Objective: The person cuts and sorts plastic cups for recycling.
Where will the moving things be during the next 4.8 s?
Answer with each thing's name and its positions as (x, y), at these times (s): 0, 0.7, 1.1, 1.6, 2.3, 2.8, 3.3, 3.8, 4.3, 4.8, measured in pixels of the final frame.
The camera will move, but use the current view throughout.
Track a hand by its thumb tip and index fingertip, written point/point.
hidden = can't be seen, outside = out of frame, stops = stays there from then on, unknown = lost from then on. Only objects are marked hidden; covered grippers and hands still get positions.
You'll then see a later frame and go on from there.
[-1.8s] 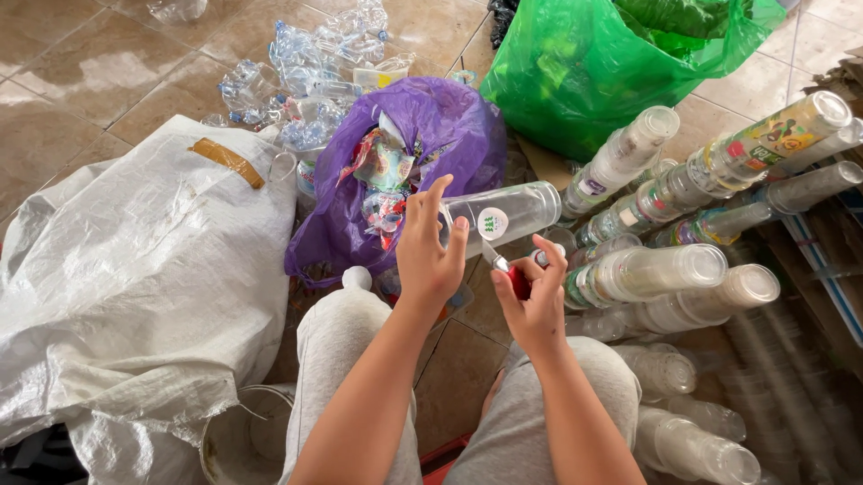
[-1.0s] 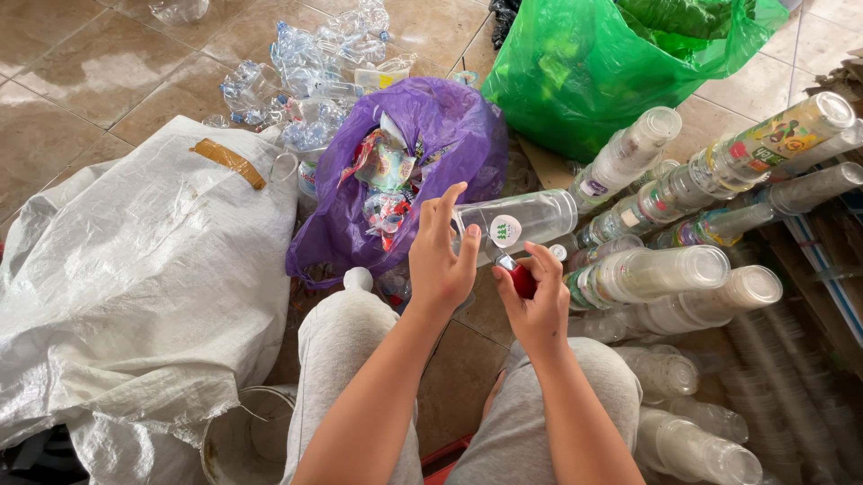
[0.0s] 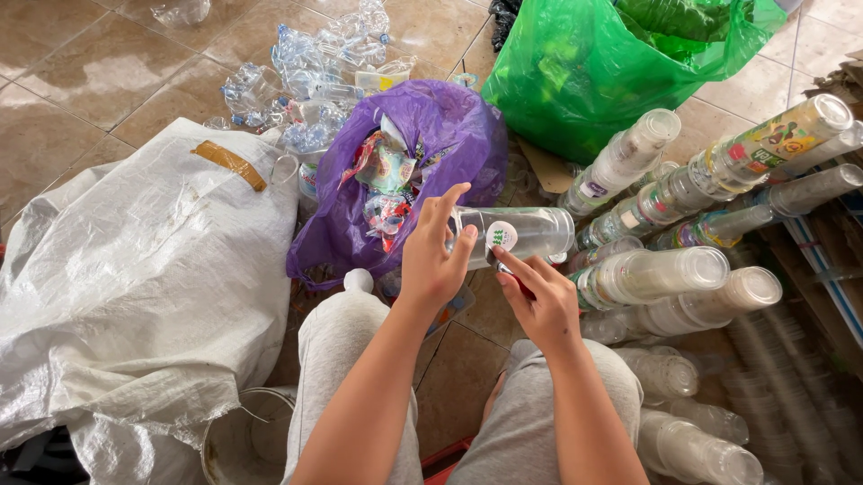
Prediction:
right hand: (500, 275)/(492, 249) (504, 272)/(493, 244) (507, 269)/(495, 242) (501, 270)/(493, 240) (494, 280)/(528, 237) (500, 273)/(538, 235) (496, 274)/(500, 243) (498, 271)/(487, 248) (500, 271)/(488, 245) (505, 266)/(494, 242)

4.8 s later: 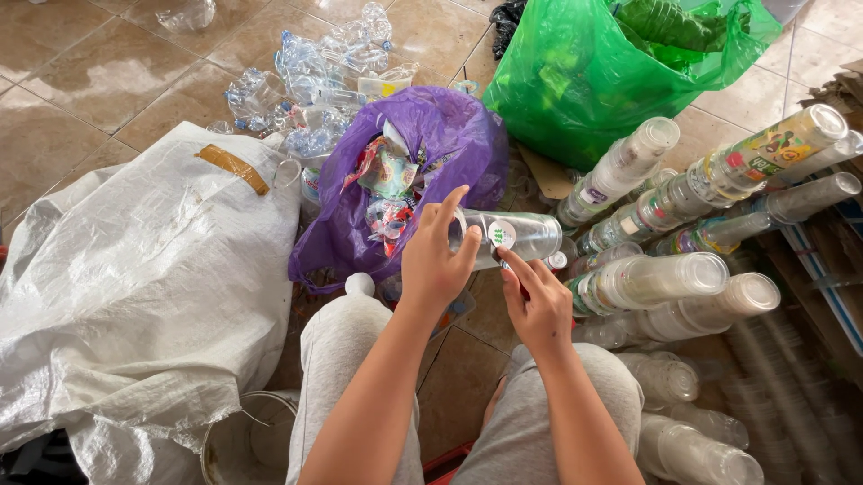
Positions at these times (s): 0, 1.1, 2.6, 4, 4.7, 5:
clear plastic cup: (504, 237) (510, 233) (506, 252) (509, 259) (500, 263) (498, 265)
red utility knife: (518, 279) (523, 277) (539, 282) (538, 275) (534, 281) (531, 277)
round white sticker: (502, 234) (506, 231) (498, 252) (513, 251) (500, 253) (505, 254)
left hand: (473, 232)/(466, 189) (479, 232)/(470, 190) (483, 245)/(474, 208) (501, 255)/(488, 212) (483, 252)/(471, 213) (490, 255)/(477, 218)
right hand: (506, 271)/(496, 246) (511, 263)/(505, 237) (496, 272)/(509, 263) (516, 254)/(513, 265) (493, 270)/(504, 258) (503, 263)/(505, 267)

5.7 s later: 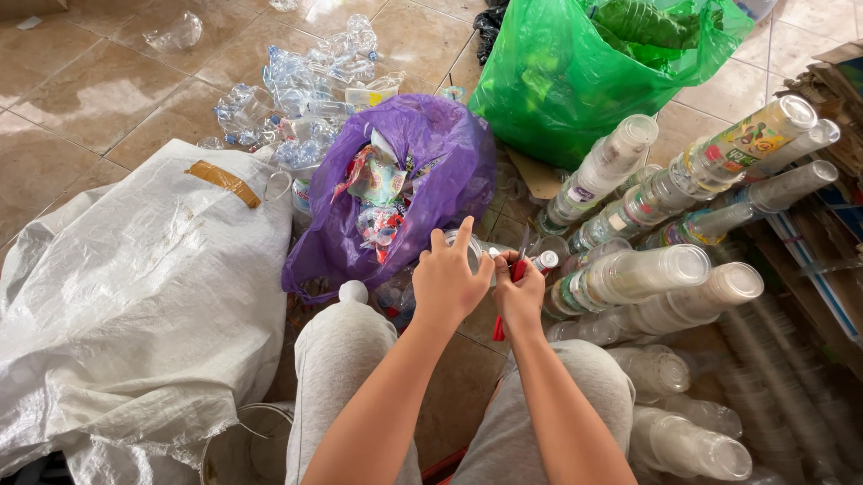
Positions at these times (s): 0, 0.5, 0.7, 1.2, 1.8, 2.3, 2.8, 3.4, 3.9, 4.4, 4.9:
clear plastic cup: (485, 260) (469, 263) (470, 266) (473, 256) (479, 261) (402, 245) (352, 215) (381, 222) (401, 271) (405, 277) (366, 243)
red utility knife: (514, 279) (506, 284) (508, 282) (508, 278) (518, 275) (544, 295) (447, 241) (470, 235) (464, 280) (439, 293) (481, 292)
round white sticker: (495, 253) (475, 256) (475, 257) (485, 254) (495, 258) (530, 254) hidden hidden hidden hidden hidden
left hand: (484, 259)/(467, 220) (460, 255)/(445, 219) (461, 257)/(447, 222) (476, 262)/(458, 222) (477, 261)/(459, 222) (375, 236)/(359, 199) (295, 242)/(281, 203) (346, 222)/(319, 201) (408, 229)/(400, 206) (427, 239)/(426, 211) (366, 211)/(340, 177)
right hand: (498, 257)/(495, 260) (470, 272)/(479, 264) (476, 267)/(482, 266) (487, 259)/(487, 261) (499, 253)/(499, 257) (541, 247)/(541, 250) (428, 208)/(430, 211) (455, 198)/(454, 204) (452, 288)/(454, 273) (441, 303)/(444, 299) (470, 303)/(473, 296)

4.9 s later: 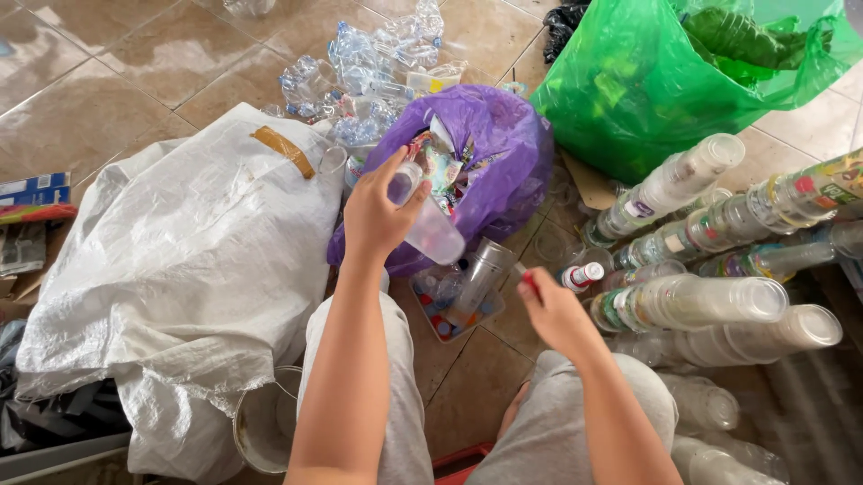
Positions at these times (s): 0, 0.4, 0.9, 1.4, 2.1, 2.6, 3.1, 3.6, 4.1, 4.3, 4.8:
clear plastic cup: (425, 218) (477, 258) (493, 247) (475, 240) (473, 256) (436, 235) (504, 231) (492, 230) (458, 250) (466, 250) (434, 224)
red utility knife: (530, 282) (538, 284) (571, 267) (551, 268) (496, 279) (555, 282) (547, 289) (558, 273) (488, 269) (493, 273) (494, 300)
left hand: (430, 185)/(407, 150) (479, 215)/(473, 177) (469, 219)/(475, 176) (460, 209)/(455, 178) (494, 244)/(504, 215) (437, 210)/(432, 171) (471, 222)/(493, 167) (464, 188)/(456, 162) (469, 210)/(439, 191) (479, 210)/(452, 189) (438, 191)/(411, 168)
right hand: (518, 290)/(520, 284) (514, 268)/(512, 252) (537, 259)/(550, 243) (527, 262)/(555, 239) (500, 288)/(497, 271) (537, 277)/(532, 284) (557, 250)/(530, 242) (522, 271)/(545, 232) (491, 279)/(487, 260) (495, 281)/(493, 261) (487, 302)/(487, 298)

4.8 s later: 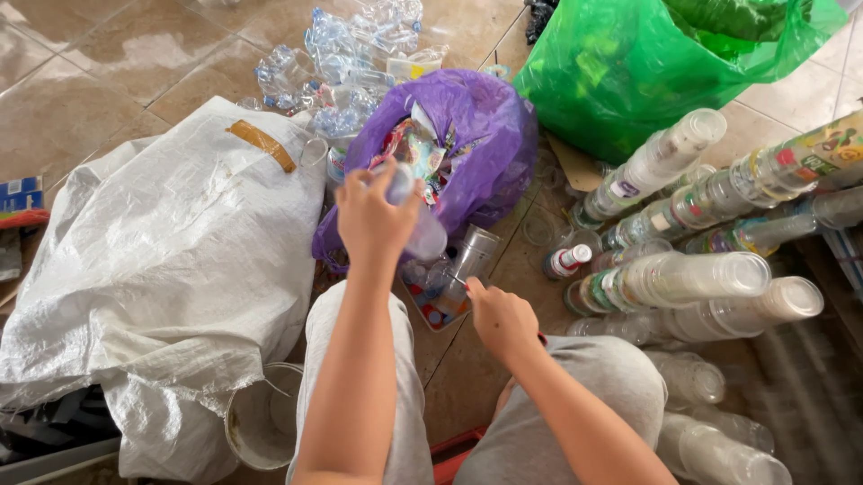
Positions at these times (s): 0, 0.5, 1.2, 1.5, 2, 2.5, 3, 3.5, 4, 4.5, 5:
clear plastic cup: (415, 218) (456, 229) (444, 233) (450, 240) (446, 242) (424, 220) (461, 238) (471, 230) (459, 231) (465, 224) (835, 262)
red utility knife: (480, 294) (523, 277) (515, 255) (494, 261) (476, 271) (551, 290) (523, 284) (537, 270) (529, 265) (534, 266) outside
left hand: (419, 184)/(390, 162) (431, 195)/(434, 147) (450, 205)/(440, 166) (470, 224)/(463, 183) (477, 231)/(469, 193) (414, 183)/(399, 150) (418, 214)/(428, 157) (442, 199)/(440, 149) (437, 196)/(437, 156) (430, 187)/(429, 152) (422, 185)/(440, 152)
right hand: (473, 295)/(474, 291) (525, 238)/(512, 235) (518, 254)/(505, 257) (490, 264)/(495, 263) (469, 272)/(481, 281) (541, 254)/(540, 282) (544, 249)/(495, 262) (493, 275)/(515, 227) (501, 264)/(510, 239) (522, 246)/(518, 239) outside

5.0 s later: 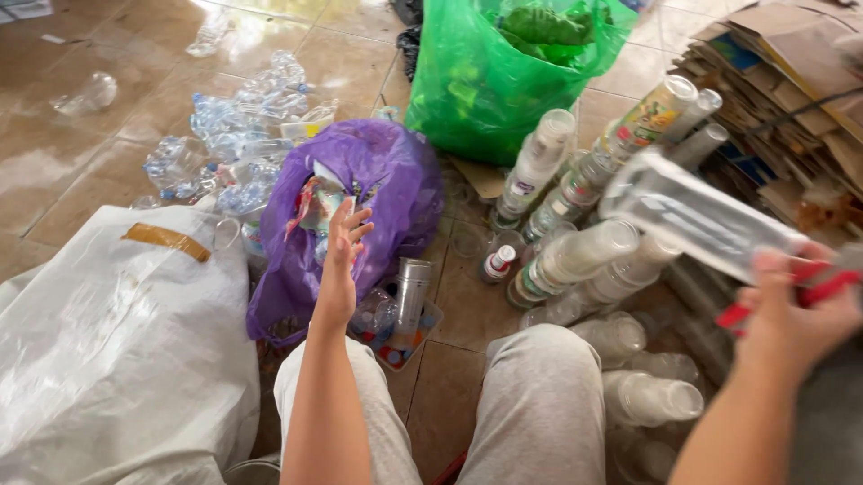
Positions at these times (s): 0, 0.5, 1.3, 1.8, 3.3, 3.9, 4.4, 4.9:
clear plastic cup: (699, 220) (784, 174) (615, 239) (594, 238) (620, 267) (646, 225) (670, 217) (735, 203)
red utility knife: (796, 288) outside (646, 227) (634, 223) (666, 243) (705, 207) (732, 197) (831, 191)
left hand: (340, 237)/(354, 198) (386, 227)/(399, 209) (378, 224)/(396, 209) (380, 225)/(398, 206) (378, 230)/(397, 220) stops
right hand: (771, 254)/(798, 250) (849, 185)/outside (617, 238)/(643, 216) (606, 239)/(628, 219) (623, 271)/(666, 248) (677, 216)/(702, 183) (701, 208)/(730, 169) (796, 197)/(830, 151)

